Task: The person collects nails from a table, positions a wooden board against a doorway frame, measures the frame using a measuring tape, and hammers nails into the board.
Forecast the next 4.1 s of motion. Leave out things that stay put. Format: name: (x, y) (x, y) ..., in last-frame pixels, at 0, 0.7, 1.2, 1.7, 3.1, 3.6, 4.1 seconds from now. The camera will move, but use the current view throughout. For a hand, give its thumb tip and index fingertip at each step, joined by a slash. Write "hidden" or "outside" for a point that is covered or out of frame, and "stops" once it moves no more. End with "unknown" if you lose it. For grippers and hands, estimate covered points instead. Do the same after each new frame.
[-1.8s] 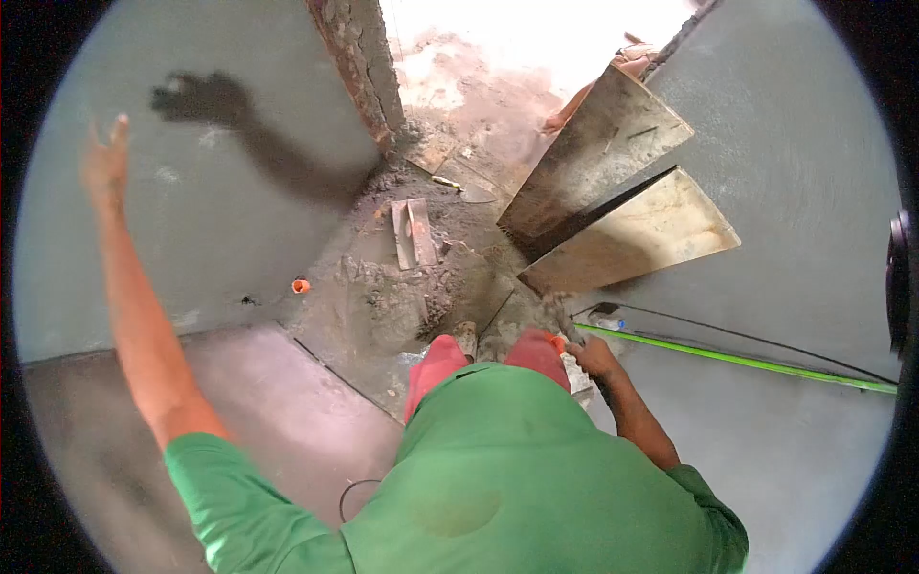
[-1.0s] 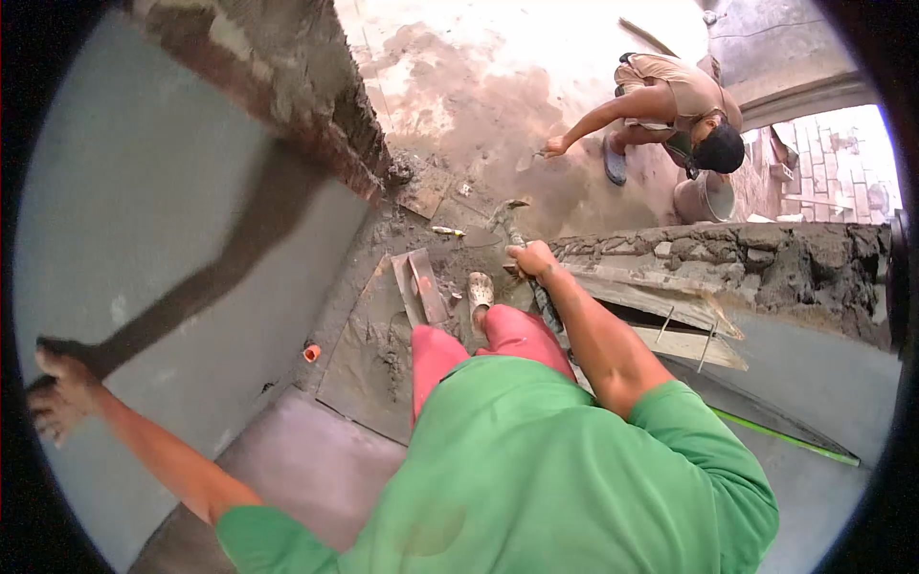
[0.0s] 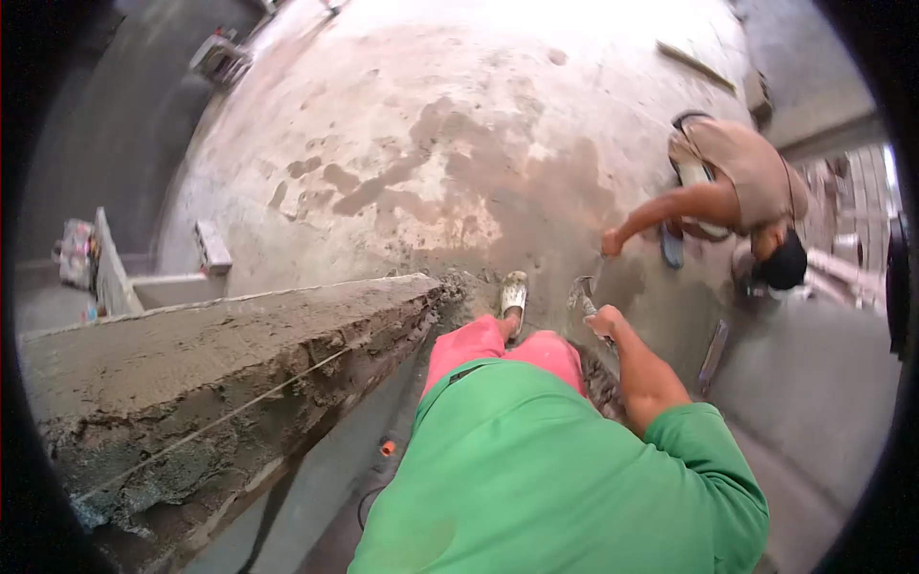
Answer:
claw hammer: hidden hidden (576, 97) (454, 31) (196, 89) (169, 119) (146, 135)

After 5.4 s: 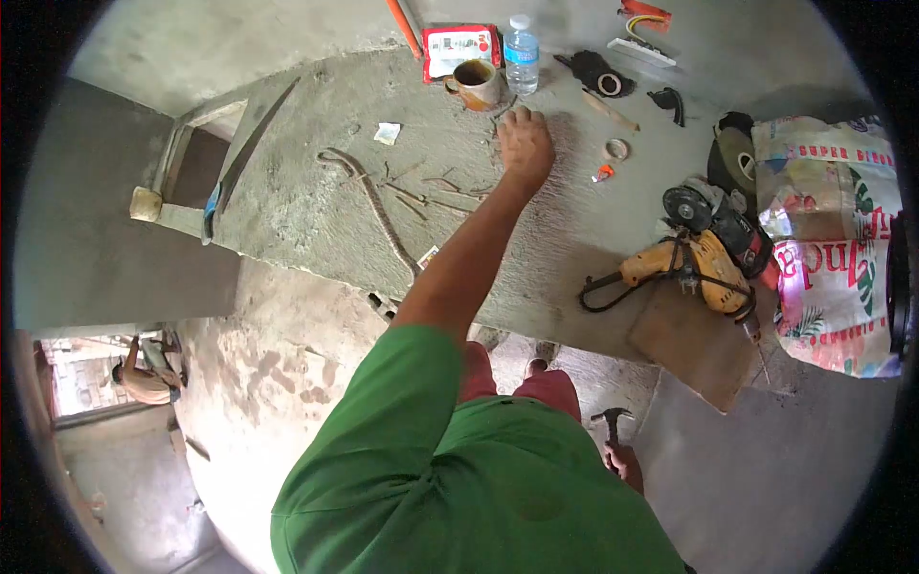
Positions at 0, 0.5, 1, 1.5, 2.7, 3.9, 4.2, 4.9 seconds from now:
claw hammer: (613, 433) (613, 423) (619, 408) (616, 414) (610, 407) (603, 409) (557, 402) (349, 254)
left hand: (538, 128)/(535, 126) (429, 250)/(431, 245) (466, 181)/(467, 171) (476, 184)/(478, 180) (504, 134)/(501, 133) (336, 211)/(340, 209) (314, 237)/(314, 234) (319, 255)/(313, 241)
right hand: (602, 446)/(605, 456) (608, 434)/(614, 443) (611, 418)/(614, 427) (607, 427)/(610, 434) (602, 423)/(606, 431) (597, 428)/(604, 434) (554, 428)/(569, 425) (351, 283)/(357, 247)

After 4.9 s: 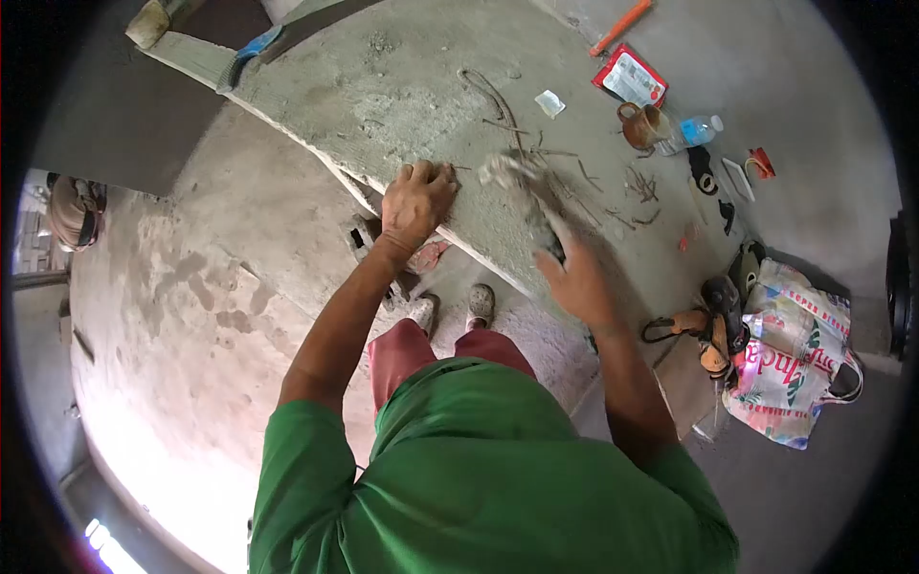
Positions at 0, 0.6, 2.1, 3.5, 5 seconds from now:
claw hammer: (546, 222) (520, 181) (542, 184) (526, 192) (483, 183)
left hand: (453, 189)/(449, 168) (452, 189)/(449, 171) (365, 111)/(362, 104) (426, 175)/(421, 172) (434, 193)/(423, 171)
right hand: (541, 256)/(552, 219) (520, 212)/(523, 169) (542, 200)/(546, 164) (529, 210)/(535, 174) (492, 205)/(493, 166)

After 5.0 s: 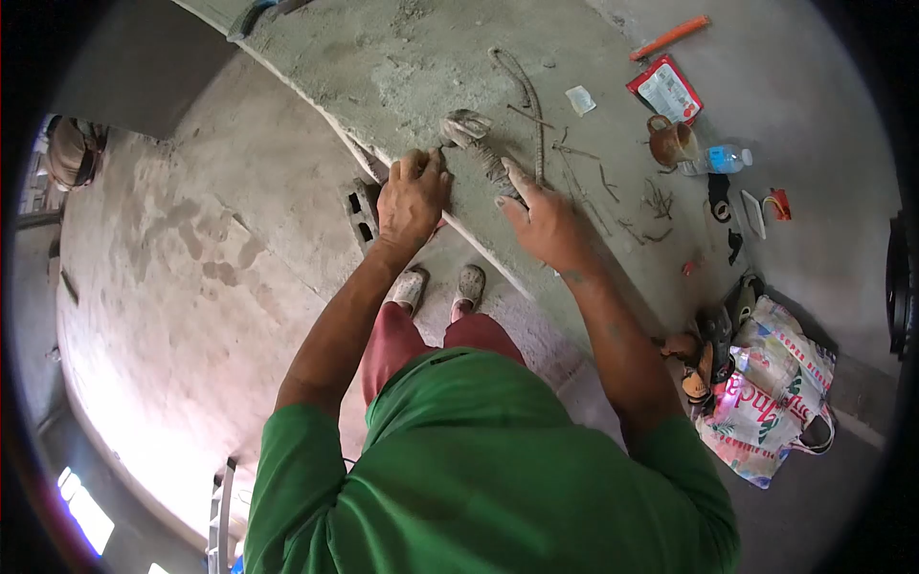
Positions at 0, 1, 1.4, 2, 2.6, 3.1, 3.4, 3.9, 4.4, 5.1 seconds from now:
claw hammer: (501, 177) (628, 330) (631, 326) (623, 323) (626, 326) (632, 327) (630, 321) stops
left hand: (445, 177)/(437, 151) (533, 140)/(534, 142) (573, 162)/(571, 153) (646, 261)/(661, 234) (653, 221)/(660, 214) (650, 213)/(649, 210) (569, 196)/(573, 191) (539, 189)/(550, 181) (601, 192)/(595, 183) (663, 219)/(677, 212)
right hand: (507, 202)/(514, 160) (623, 346)/(627, 327) (628, 342)/(621, 333) (620, 341)/(615, 338) (624, 341)/(620, 330) stops

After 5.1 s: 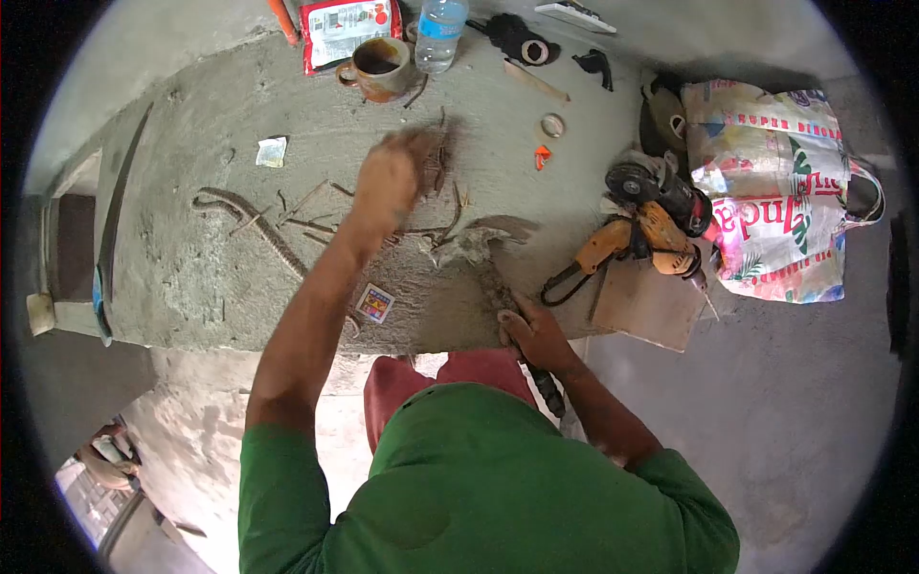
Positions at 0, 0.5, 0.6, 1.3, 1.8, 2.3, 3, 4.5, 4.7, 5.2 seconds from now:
claw hammer: (498, 291) (496, 293) (501, 294) (370, 321) (257, 353) (247, 359) (253, 346) (450, 303) (464, 291) (460, 294)
bent rusty nail: (416, 92) (334, 170) (318, 189) (231, 319) (233, 325) (234, 327) (234, 327) (233, 290) (225, 300) (205, 328)
left hand: (426, 165)/(438, 137) (427, 119)/(431, 104) (393, 133)/(395, 118) (234, 345)/(221, 338) (244, 351)/(230, 344) (245, 352)/(230, 345) (245, 352)/(229, 344) (224, 314)/(219, 303) (242, 315)/(237, 293) (200, 359)/(204, 349)
right hand: (502, 317)/(503, 306) (505, 319)/(504, 321) (509, 315)/(508, 318) (382, 356)/(379, 314) (275, 368)/(250, 333) (264, 372)/(233, 339) (276, 363)/(244, 328) (458, 335)/(460, 297) (469, 325)/(469, 290) (461, 327)/(468, 291)

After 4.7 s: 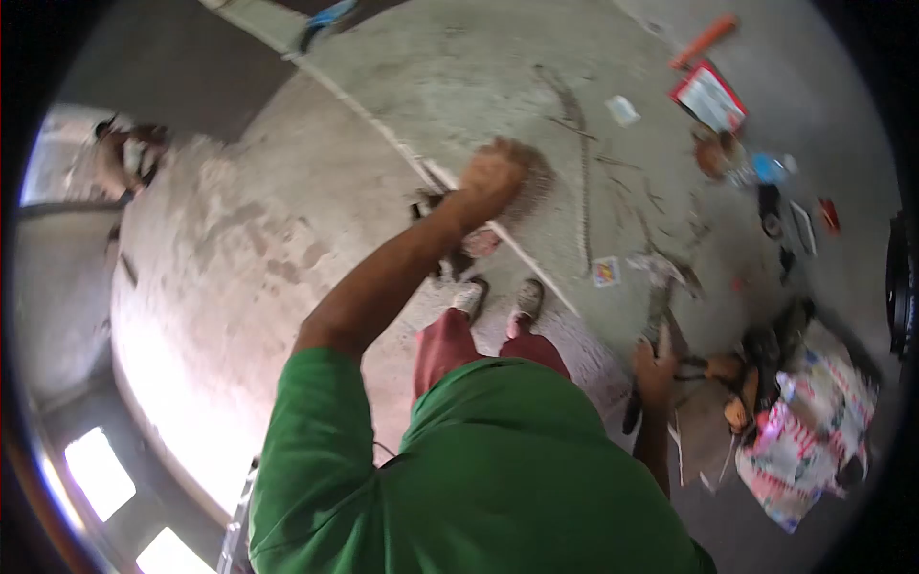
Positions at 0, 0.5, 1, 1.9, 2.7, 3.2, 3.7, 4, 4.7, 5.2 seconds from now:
claw hammer: (656, 319) (658, 318) (656, 315) (426, 396) (243, 266) (195, 220) (165, 222) (166, 208) (137, 157) (130, 178)
bent rusty nail: (505, 149) (478, 147) hidden hidden hidden hidden hidden hidden hidden hidden
left hand: (512, 174)/(525, 157) (472, 160)/(475, 157) (342, 314)/(353, 309) (282, 429)/(287, 428) (199, 389)/(201, 389) (151, 340)/(152, 339) (118, 293)/(119, 291) (108, 269)/(110, 267) (103, 215)/(105, 215) (97, 189)/(100, 189)
right hand: (642, 342)/(656, 322) (641, 339)/(658, 321) (642, 333)/(666, 316) (420, 408)/(429, 408) (285, 324)/(295, 318) (197, 230)/(200, 226) (161, 234)/(166, 229) (163, 221)/(167, 216) (133, 166)/(137, 165) (125, 188)/(126, 186)

